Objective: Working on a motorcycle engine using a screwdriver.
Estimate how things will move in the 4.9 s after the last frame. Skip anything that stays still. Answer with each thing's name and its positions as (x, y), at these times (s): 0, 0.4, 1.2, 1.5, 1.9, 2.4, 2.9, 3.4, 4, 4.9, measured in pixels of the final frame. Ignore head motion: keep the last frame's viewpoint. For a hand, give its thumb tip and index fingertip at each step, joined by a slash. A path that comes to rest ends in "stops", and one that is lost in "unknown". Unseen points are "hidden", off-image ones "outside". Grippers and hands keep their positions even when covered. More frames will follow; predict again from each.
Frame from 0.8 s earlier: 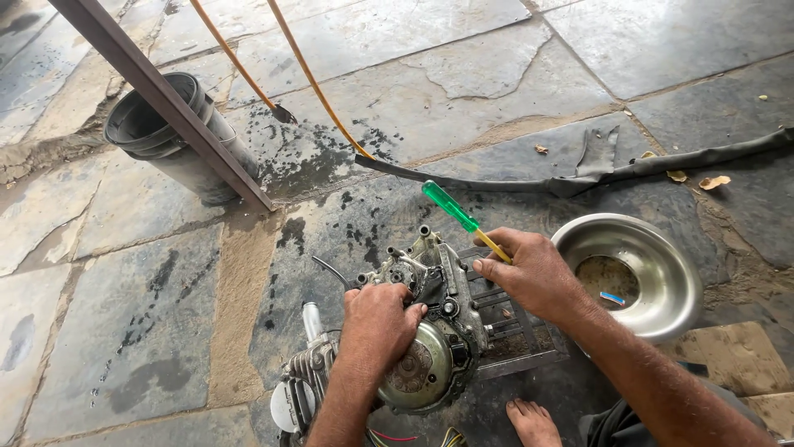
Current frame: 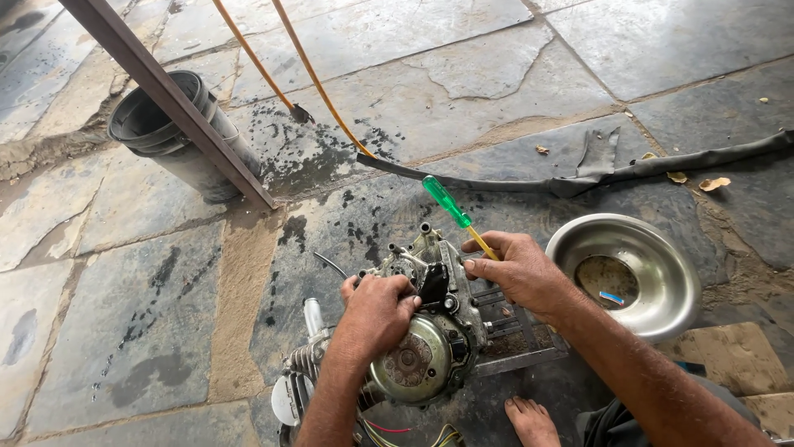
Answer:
green-handled screwdriver with yellow shaft: (481, 243) (485, 244) (493, 239) (493, 237) (498, 237) (512, 226) (508, 226) hidden hidden hidden
black engine cover gasket: (434, 291) (431, 293) (438, 322) (440, 342) (449, 340) (280, 306) (112, 430) outside outside outside
left hand: (417, 300)/(414, 304) (414, 300)/(412, 304) (414, 330)/(409, 328) (413, 353)/(412, 350) (416, 357)/(415, 353) (243, 342)/(251, 333) (72, 439)/(79, 431) outside outside outside
right hand: (466, 264)/(463, 250) (468, 262)/(462, 254) (473, 255)/(468, 245) (476, 255)/(471, 244) (481, 251)/(475, 241) (497, 245)/(489, 235) (492, 245)/(485, 236) (492, 237)/(487, 227) (477, 367)/(474, 363) (462, 419)/(460, 413)

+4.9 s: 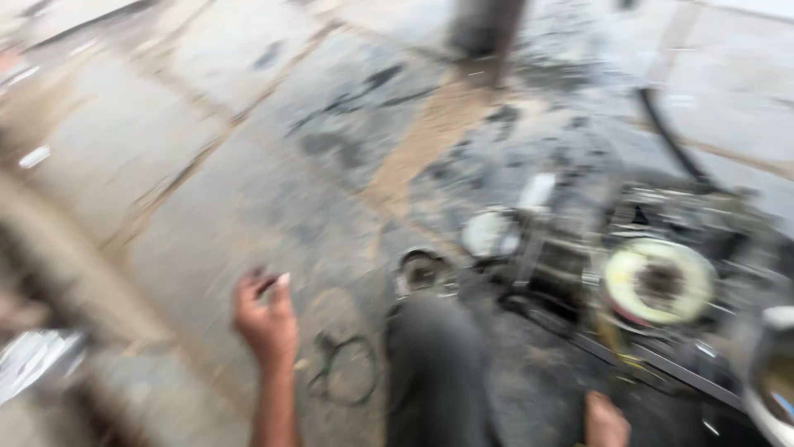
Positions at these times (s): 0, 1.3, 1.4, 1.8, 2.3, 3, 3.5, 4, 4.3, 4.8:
grey-sleeved bundle of coloured wires: (608, 338) (585, 209) (579, 205) (564, 219) (574, 214) stops
left hand: (283, 278)/(262, 270) (556, 173)/(546, 178) (550, 174)/(550, 185) (539, 202)/(538, 211) (591, 217)/(574, 181) (652, 290)/(660, 276) (635, 297)/(633, 287) (645, 286)/(639, 290) (625, 290)/(621, 298) (619, 337)/(606, 348)
right hand: (622, 403)/(622, 398) outside outside outside outside outside outside outside outside outside

